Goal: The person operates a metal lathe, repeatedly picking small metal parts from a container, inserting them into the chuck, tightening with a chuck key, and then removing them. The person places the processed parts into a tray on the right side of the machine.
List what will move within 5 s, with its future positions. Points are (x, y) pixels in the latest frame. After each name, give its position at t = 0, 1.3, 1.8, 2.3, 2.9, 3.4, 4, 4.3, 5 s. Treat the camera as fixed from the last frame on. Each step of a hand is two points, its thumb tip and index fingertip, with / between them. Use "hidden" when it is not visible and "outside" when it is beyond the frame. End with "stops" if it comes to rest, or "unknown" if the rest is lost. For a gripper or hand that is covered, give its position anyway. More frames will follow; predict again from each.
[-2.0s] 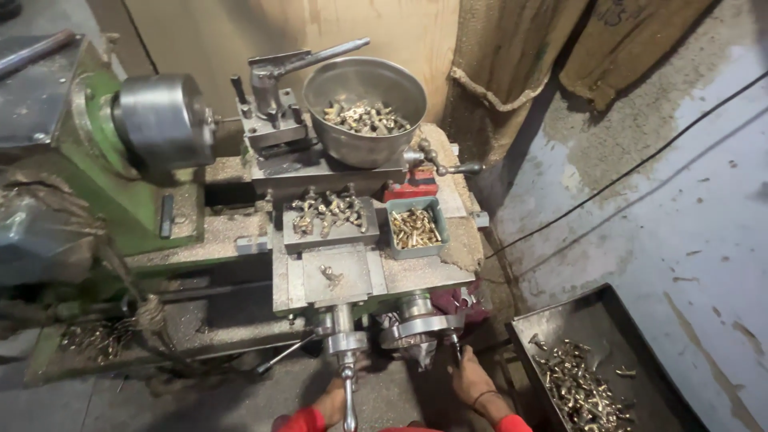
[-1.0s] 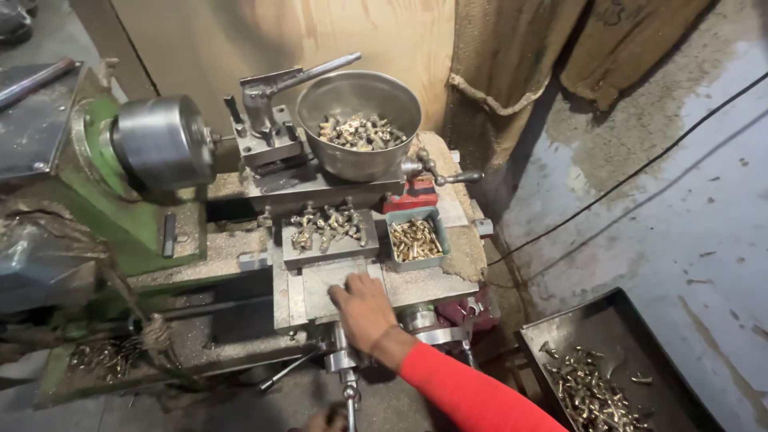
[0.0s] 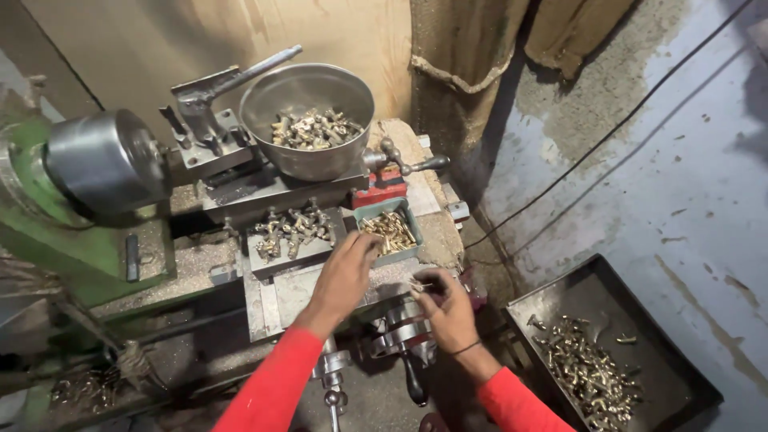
small brass tee fitting: hidden hidden hidden hidden (362, 119) (355, 252) (310, 272) stops
large steel carriage handwheel: (402, 336) (402, 336) (402, 336) (402, 336) (402, 336) (402, 336) (402, 336) (401, 327) (412, 323)
chrome cross-slide crank handle: (335, 400) (335, 400) (335, 400) (335, 400) (335, 400) (335, 400) (335, 400) (340, 381) (333, 391)
lathe carriage with tool post: (322, 266) (322, 266) (322, 266) (322, 266) (322, 266) (322, 266) (322, 266) (322, 266) (337, 255)
right hand: (416, 294)/(421, 274) (576, 331)/(580, 321) (334, 119)/(335, 107) (316, 110)/(317, 105) (353, 133)/(358, 130) (360, 253)/(352, 240) (353, 291)/(351, 274) (439, 319)/(453, 300) (404, 368)/(419, 338)

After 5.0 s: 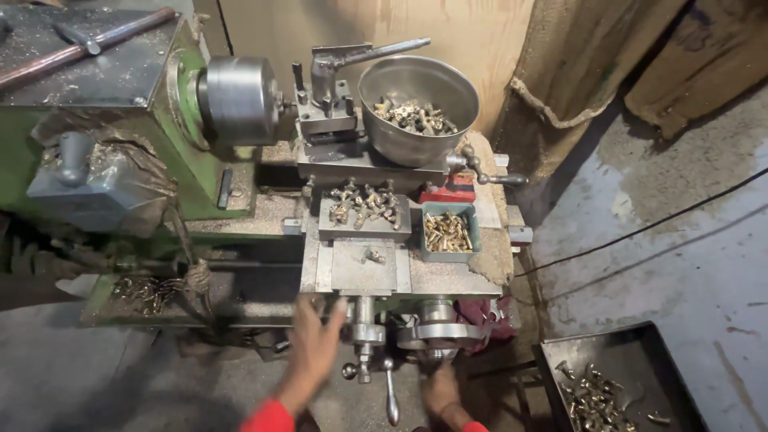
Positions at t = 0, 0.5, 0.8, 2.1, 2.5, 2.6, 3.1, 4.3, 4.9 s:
T-handle chuck key: (91, 47) (91, 47) (91, 47) (91, 47) (91, 47) (91, 47) (91, 47) (211, 52) (215, 57)
grey switch lever: (74, 158) (44, 156) (29, 156) stops
cylindrical steel lathe chuck: (241, 102) (241, 102) (241, 102) (217, 112) (213, 98) (219, 86) (217, 99) (200, 92) (206, 89)
left hand: (338, 306)/(309, 293) (64, 136)/(18, 141) (67, 146)/(36, 161) (241, 70)/(206, 63) (233, 64)/(212, 70) (239, 70)/(213, 58) (260, 144)/(218, 93) (238, 142)/(204, 89) (190, 63)/(181, 69)
right hand: (422, 375)/(443, 352) (454, 361)/(477, 352) (423, 357)/(432, 360) unknown

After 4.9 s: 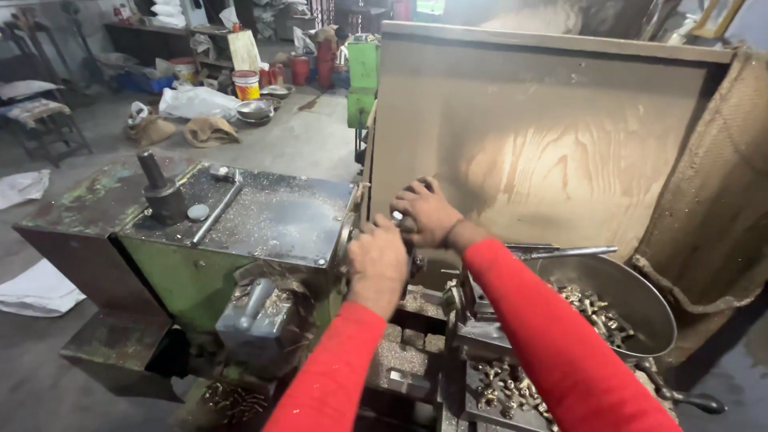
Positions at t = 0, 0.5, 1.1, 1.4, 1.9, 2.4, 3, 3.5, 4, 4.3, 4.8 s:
T-handle chuck key: (397, 218) (404, 214) (387, 212) (390, 210) (384, 227) (384, 227) (383, 215) (385, 210) (381, 214) (391, 216) (391, 223)
small brass tee fitting: outside outside outside outside outside outside (422, 315) (416, 266) (412, 265) (415, 265) hidden
small brass tee fitting: (426, 266) (426, 266) (426, 266) (426, 266) (443, 267) hidden hidden hidden hidden hidden hidden
left hand: (391, 233)/(379, 234) (465, 250)/(450, 230) (411, 211)/(390, 191) (409, 211)/(399, 185) (443, 285)/(436, 261) outside (390, 215)/(382, 197) (397, 217)/(385, 197) (397, 233)/(387, 218) (377, 233)/(369, 203) (390, 245)/(376, 221)
right hand: (408, 236)/(397, 208) outside/(474, 423) outside outside outside outside (429, 320)/(428, 313) (427, 264)/(424, 261) (422, 262)/(421, 260) (425, 263)/(423, 261) (409, 235)/(424, 213)

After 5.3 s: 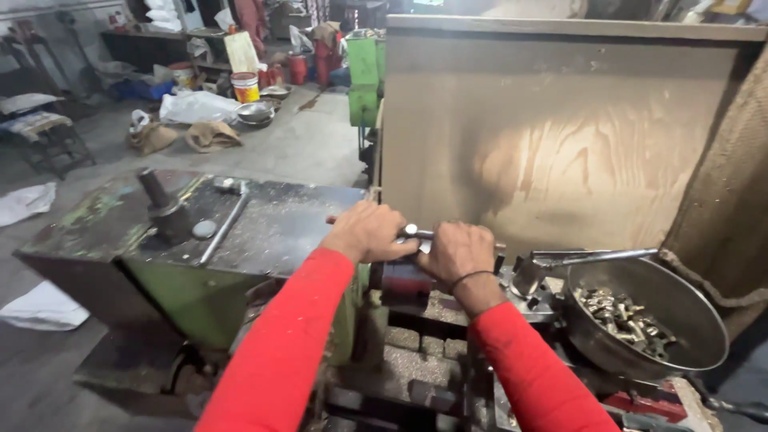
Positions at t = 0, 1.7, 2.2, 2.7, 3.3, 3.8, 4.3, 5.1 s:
T-handle chuck key: (410, 232) (302, 215) stops
left hand: (416, 245)/(396, 237) (277, 307)/(258, 273) (275, 292)/(258, 277) (358, 360)/(329, 323) outside unknown

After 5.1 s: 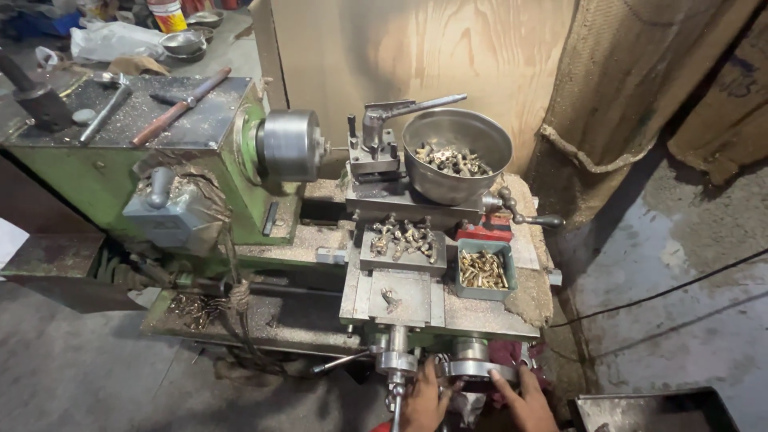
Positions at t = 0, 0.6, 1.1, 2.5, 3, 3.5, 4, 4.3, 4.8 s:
large steel carriage handwheel: (475, 371) (475, 370) (479, 369) (515, 363) (550, 369) (529, 370) (542, 362) (518, 361) (504, 358)
left hand: (450, 399)/(427, 359) (440, 384)/(433, 361) (444, 383)/(446, 358) (439, 377)/(435, 358) (434, 374)/(431, 357) (418, 377)/(414, 366) (438, 382)/(423, 342) (439, 389)/(433, 373) (436, 382)/(430, 375)
right hand: (497, 377)/(521, 368) (493, 377)/(520, 365) (465, 379)/(505, 359) (476, 375)/(509, 365) (473, 374)/(502, 352) (482, 376)/(498, 358) (456, 373)/(483, 349) (486, 372)/(501, 356) (486, 373)/(507, 359)

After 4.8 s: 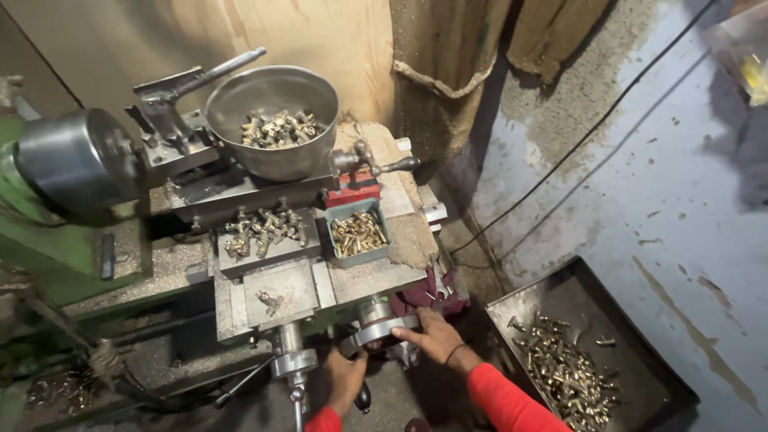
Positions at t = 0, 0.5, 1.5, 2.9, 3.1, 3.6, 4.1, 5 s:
large steel carriage handwheel: (382, 331) (383, 331) (373, 341) (393, 336) (401, 330) (407, 330) (408, 328) (393, 325)
chrome cross-slide crank handle: (296, 395) (296, 395) (296, 395) (318, 400) (323, 387) (317, 391) (315, 389) (324, 380)
lathe carriage with tool post: (306, 269) (313, 269) (317, 269) (320, 271) (336, 261) (345, 259) (347, 255) (326, 256)
left hand: (364, 353)/(357, 349) (360, 347)/(354, 334) outside (353, 399)/(279, 353) (335, 389)/(287, 354) (325, 401)/(302, 360) (316, 403)/(312, 359) (354, 407)/(373, 403)
right hand: (397, 333)/(418, 309) (394, 334)/(420, 306) (356, 356)/(376, 336) (397, 384)/(431, 340) (367, 397)/(381, 368) (389, 387)/(396, 369) (392, 385)/(406, 356) (424, 367)/(445, 341)

